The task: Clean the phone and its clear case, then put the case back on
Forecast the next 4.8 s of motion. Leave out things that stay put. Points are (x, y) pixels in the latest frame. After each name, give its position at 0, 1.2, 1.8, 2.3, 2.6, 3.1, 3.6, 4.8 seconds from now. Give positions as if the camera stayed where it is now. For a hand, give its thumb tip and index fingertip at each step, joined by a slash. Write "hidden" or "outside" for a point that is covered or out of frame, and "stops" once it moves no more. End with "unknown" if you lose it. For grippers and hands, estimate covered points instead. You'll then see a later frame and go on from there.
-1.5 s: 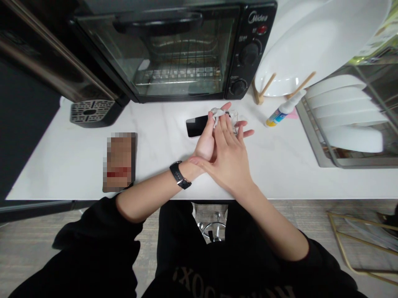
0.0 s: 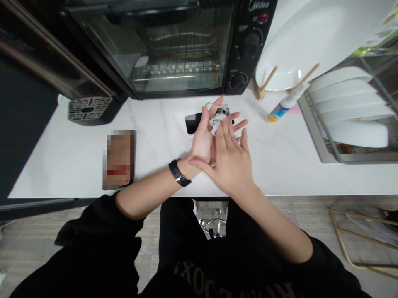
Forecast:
light grey cleaning cloth: (219, 123) (222, 154) (221, 131) (215, 117) (216, 141) (220, 152) (230, 119) (227, 149)
left hand: (206, 106)/(218, 99) (198, 103)/(217, 96) (204, 108)/(221, 99) (206, 109)/(223, 102) (202, 107)/(222, 98) (201, 103)/(222, 93) (210, 108)/(230, 100) (200, 101)/(222, 91)
right hand: (189, 155)/(218, 124) (190, 195)/(218, 155) (182, 168)/(218, 129) (183, 161)/(208, 119) (184, 195)/(208, 144) (191, 190)/(220, 155) (198, 151)/(227, 122) (195, 188)/(219, 155)

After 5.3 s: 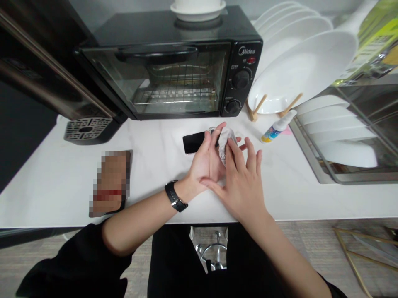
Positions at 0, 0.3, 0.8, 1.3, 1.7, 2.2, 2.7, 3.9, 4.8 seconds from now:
light grey cleaning cloth: (226, 143) (222, 142) (215, 162) (224, 174) (225, 165) (224, 147) (216, 155) (224, 153) (217, 179)
left hand: (208, 129)/(224, 121) (210, 130)/(229, 121) (202, 129)/(221, 122) (198, 126)/(218, 118) (203, 128)/(222, 121) (212, 132)/(229, 125) (207, 132)/(227, 124) (210, 133)/(228, 128) (208, 130)/(228, 125)
right hand: (201, 176)/(225, 144) (198, 169)/(218, 138) (185, 210)/(203, 161) (197, 220)/(220, 179) (204, 197)/(223, 160) (200, 171)/(222, 139) (189, 191)/(206, 150) (207, 180)/(226, 147) (192, 229)/(208, 180)

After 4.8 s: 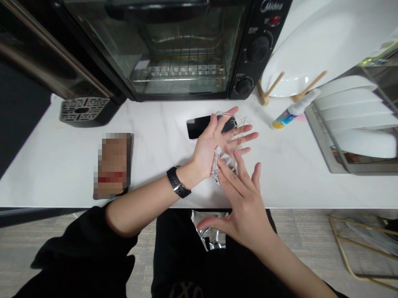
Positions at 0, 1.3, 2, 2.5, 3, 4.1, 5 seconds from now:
clear phone case: (229, 144) (248, 155) (234, 142) (234, 143) stops
light grey cleaning cloth: (223, 165) (289, 126) (265, 127) (255, 129) (230, 138) (259, 137) (263, 139)
left hand: (215, 112)/(237, 108) (260, 172)/(288, 149) (237, 141)/(244, 132) (234, 144)/(245, 134) (226, 144)/(228, 151) (231, 148)/(246, 142) (233, 147)/(243, 140)
right hand: (196, 213)/(213, 166) (300, 128)/(281, 121) (277, 125)/(261, 124) (263, 128)/(252, 124) (234, 146)/(227, 137) (262, 142)/(259, 128) (262, 142)/(261, 129)

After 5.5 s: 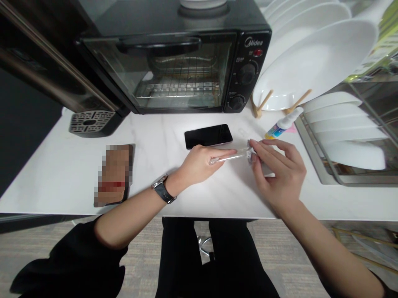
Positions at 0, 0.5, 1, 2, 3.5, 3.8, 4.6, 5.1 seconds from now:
light grey cleaning cloth: (252, 154) (224, 156) (225, 155) (215, 159) (221, 158) (246, 150) (214, 156) (248, 148)
left hand: (226, 158)/(237, 152) (216, 160)/(218, 166) (219, 158)/(217, 168) (215, 164)/(207, 168) (217, 160)/(209, 166) (223, 157)/(231, 158) (211, 160)/(208, 166) (222, 157)/(231, 158)
right hand: (252, 157)/(250, 142) (232, 164)/(220, 145) (236, 162)/(226, 145) (214, 167)/(211, 147) (225, 163)/(219, 145) (246, 156)/(243, 138) (216, 165)/(210, 146) (248, 154)/(246, 136)

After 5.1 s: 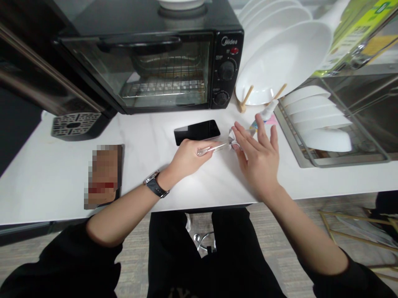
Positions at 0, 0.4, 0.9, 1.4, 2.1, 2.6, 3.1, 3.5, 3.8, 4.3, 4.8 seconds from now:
light grey cleaning cloth: (233, 139) (238, 137) (203, 151) (239, 137) (201, 150) (237, 138) (215, 146) (202, 150) (230, 139) (222, 142) (205, 151)
left hand: (211, 150)/(219, 150) (212, 150)/(222, 147) (203, 154)/(198, 159) (211, 151)/(223, 147) (205, 153)/(200, 160) (212, 150)/(222, 149) (207, 152)/(205, 159) (204, 153)/(199, 159) (212, 150)/(217, 154) (210, 151)/(210, 157) (207, 153)/(200, 160)
right hand: (234, 145)/(230, 128) (238, 145)/(233, 128) (208, 157)/(198, 138) (242, 145)/(237, 127) (206, 159)/(196, 139) (237, 146)/(233, 128) (217, 153)/(210, 136) (207, 156)/(198, 138) (231, 147)/(226, 130) (222, 150)/(216, 133) (211, 156)/(202, 138)

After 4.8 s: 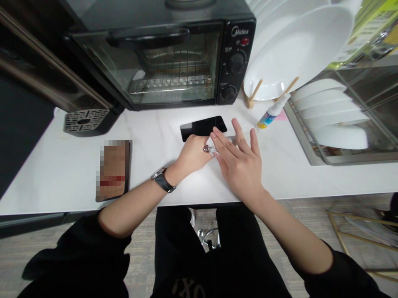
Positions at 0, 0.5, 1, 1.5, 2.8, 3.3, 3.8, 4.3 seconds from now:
clear phone case: (223, 146) (224, 144) (222, 146) (224, 144) (227, 147) (222, 151) (226, 151) (222, 156)
light grey cleaning cloth: (212, 147) (249, 133) (207, 144) (246, 133) (263, 147) (216, 159) (265, 137) (222, 160)
left hand: (213, 149)/(206, 156) (218, 147)/(228, 143) (209, 148)/(205, 155) (218, 146)/(226, 146) (225, 146)/(235, 141) (226, 159)/(235, 141) (229, 181)/(242, 132) (229, 165)/(236, 144)
right hand: (217, 152)/(209, 133) (252, 139)/(248, 122) (211, 153)/(202, 134) (245, 140)/(240, 123) (270, 149)/(263, 135) (241, 159)/(225, 148) (267, 142)/(260, 132) (231, 168)/(224, 152)

